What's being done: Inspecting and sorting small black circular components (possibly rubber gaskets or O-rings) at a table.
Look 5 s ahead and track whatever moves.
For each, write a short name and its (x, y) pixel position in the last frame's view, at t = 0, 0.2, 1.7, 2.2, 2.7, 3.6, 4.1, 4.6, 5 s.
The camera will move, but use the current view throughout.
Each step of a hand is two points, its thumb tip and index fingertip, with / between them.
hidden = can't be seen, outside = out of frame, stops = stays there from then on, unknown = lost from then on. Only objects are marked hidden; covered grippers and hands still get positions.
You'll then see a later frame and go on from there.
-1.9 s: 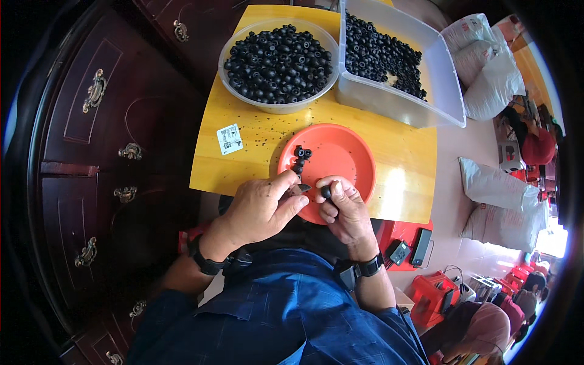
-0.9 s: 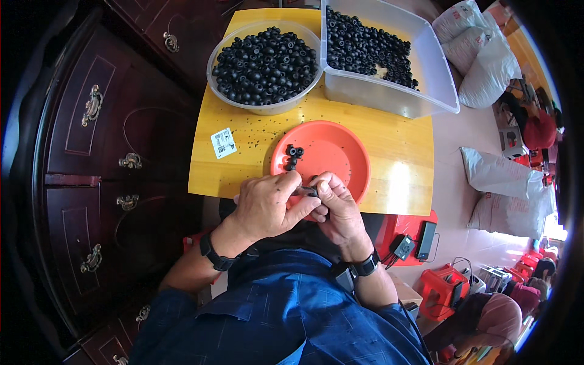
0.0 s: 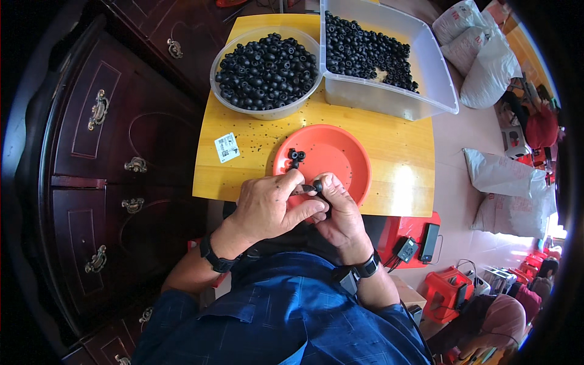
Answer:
small trimming knife: (305, 188) (304, 186) (287, 94) (311, 194) (290, 187) (299, 180) (302, 183) (306, 190) (296, 188)
black rubber grommet: (318, 185) (314, 188) (294, 90) hidden hidden hidden hidden hidden hidden
black rubber grommet: hidden hidden (332, 196) (323, 203) (323, 207) stops
left hand: (323, 206)/(299, 190) (324, 205)/(298, 188) (304, 108)/(293, 90) (313, 198)/(316, 176) (310, 186)/(315, 169) (313, 190)/(300, 180) (319, 197)/(298, 184) (318, 201)/(295, 193) (317, 193)/(312, 178)
right hand: (327, 179)/(323, 187) (326, 180)/(321, 188) (338, 167)/(325, 167) (327, 168)/(305, 161) (327, 174)/(311, 166) (327, 175)/(315, 178) (323, 176)/(314, 176) (322, 182)/(323, 189) (325, 177)/(323, 184)

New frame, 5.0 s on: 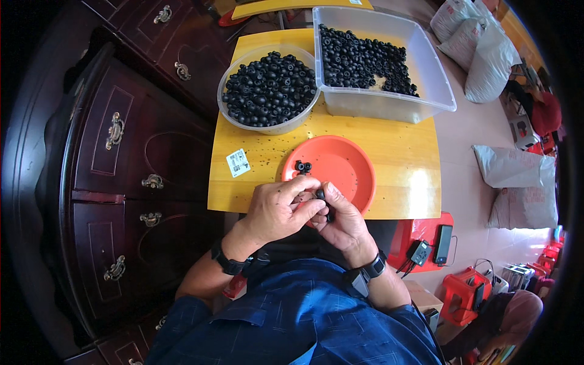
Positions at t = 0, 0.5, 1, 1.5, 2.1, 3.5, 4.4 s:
small trimming knife: (302, 197) (295, 184) (300, 155) (316, 197) (307, 198) (310, 194) (313, 193)
black rubber grommet: (320, 194) (319, 199) (311, 154) hidden hidden hidden hidden
black rubber grommet: hidden hidden (324, 203) (324, 196) (324, 191) (331, 193) (324, 194)
left hand: (322, 201)/(316, 187) (318, 193)/(317, 195) (311, 158)/(308, 151) (320, 203)/(322, 186) (324, 198)/(327, 182) (331, 204)/(316, 192) (334, 204)/(312, 191)
right hand: (329, 185)/(328, 192) (331, 186)/(328, 196) (337, 180)/(322, 186) (340, 174)/(315, 172) (339, 182)/(319, 173) (342, 184)/(330, 192) (335, 186)/(324, 190)

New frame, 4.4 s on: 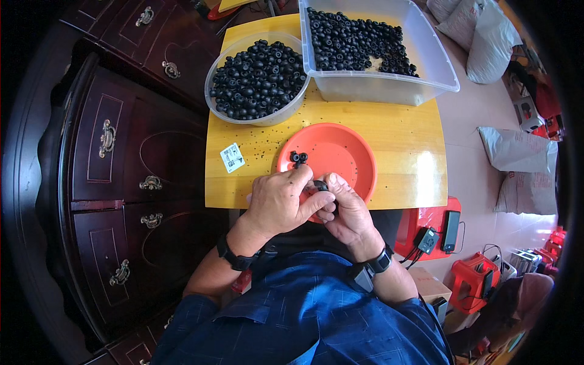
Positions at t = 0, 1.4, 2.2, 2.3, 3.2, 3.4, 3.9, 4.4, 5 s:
small trimming knife: (310, 185) (306, 187) (313, 196) (311, 195) (302, 179) (305, 179) (312, 185) (287, 184) (263, 146)
black rubber grommet: hidden (332, 208) (328, 195) (326, 190) (322, 178) (319, 182) (320, 183) (307, 181) hidden
left hand: (333, 197)/(309, 183) (323, 188)/(318, 173) (328, 201)/(327, 185) (327, 199)/(325, 183) (323, 192)/(304, 178) (326, 194)/(305, 180) (328, 195)/(304, 185) (306, 184)/(303, 173) (276, 150)/(268, 143)
right hand: (334, 176)/(321, 181) (333, 173)/(322, 177) (342, 163)/(316, 163) (342, 164)/(316, 165) (334, 176)/(324, 174) (332, 176)/(322, 176) (333, 178)/(325, 180) (323, 183)/(318, 179) outside

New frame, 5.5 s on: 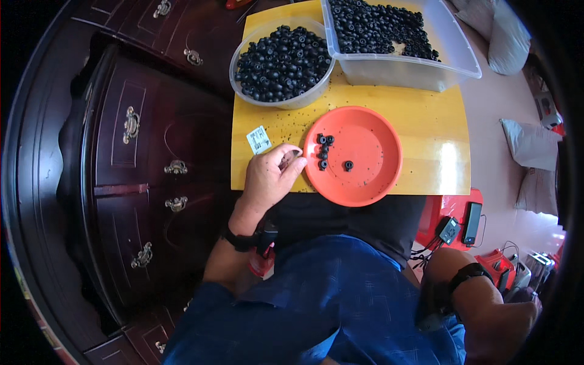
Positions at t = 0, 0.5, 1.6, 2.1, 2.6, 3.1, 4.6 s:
small trimming knife: (291, 156) (296, 153) (305, 155) (305, 155) (293, 151) (335, 169) (329, 175)
handful of black rubber grommets: (325, 150) (325, 150) hidden (370, 178) (366, 167) (358, 181) (358, 189)
left hand: (303, 159)/(298, 156) (308, 158)/(298, 158) (316, 159)/(307, 167) (315, 160)/(305, 168) (306, 157)/(303, 156) (339, 169)/(343, 155) (341, 168)/(345, 153)

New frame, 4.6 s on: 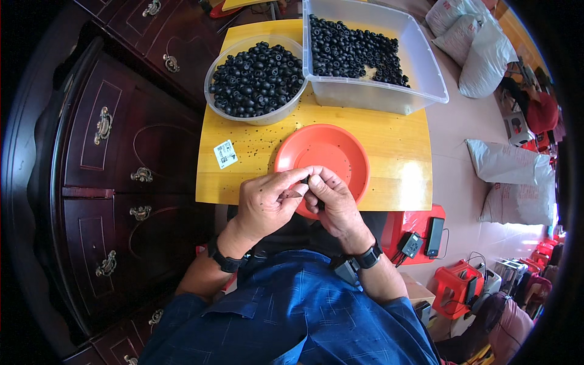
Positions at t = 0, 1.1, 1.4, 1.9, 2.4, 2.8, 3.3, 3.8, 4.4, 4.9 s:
small trimming knife: (292, 191) (290, 183) (291, 182) (289, 184) (282, 181) (269, 153) (288, 188) (285, 188) (288, 175) (292, 181)
left hand: (305, 185)/(309, 170) (310, 197)/(287, 182) (311, 196)/(287, 182) (307, 195)/(291, 183) (300, 183)/(293, 173) (283, 150)/(281, 132) (300, 193)/(308, 179) (305, 182)/(307, 173) (305, 182)/(290, 174) (313, 196)/(288, 182)
right hand: (313, 175)/(302, 171) (312, 179)/(303, 176) (312, 180)/(305, 177) (312, 180)/(304, 178) (313, 176)/(306, 178) (315, 169)/(297, 166) (309, 176)/(284, 174) (315, 171)/(304, 182) (322, 166)/(310, 178) (315, 171)/(302, 182)

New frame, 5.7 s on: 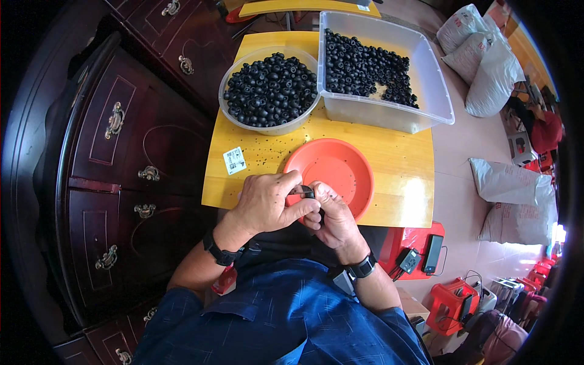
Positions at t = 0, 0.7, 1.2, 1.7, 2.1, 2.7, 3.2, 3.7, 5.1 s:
small trimming knife: (299, 190) (298, 192) (270, 128) (311, 202) (291, 189) (290, 185) (292, 185) (300, 187) (298, 188)
handful of black rubber grommets: (321, 216) (321, 216) (327, 201) (326, 200) (326, 202) (320, 210) stops
left hand: (319, 205)/(297, 188) (314, 199)/(306, 186) (291, 132)/(286, 112) (315, 208)/(316, 193) (308, 191)/(305, 185) (307, 196)/(300, 191) (306, 192)/(299, 186) (316, 202)/(297, 183) (313, 195)/(305, 183)
right hand: (321, 184)/(304, 191) (323, 182)/(310, 192) (338, 173)/(319, 174) (335, 172)/(315, 169) (331, 177)/(314, 176) (319, 182)/(310, 187) (325, 179)/(313, 183) (321, 181)/(314, 187) (321, 181)/(317, 189)

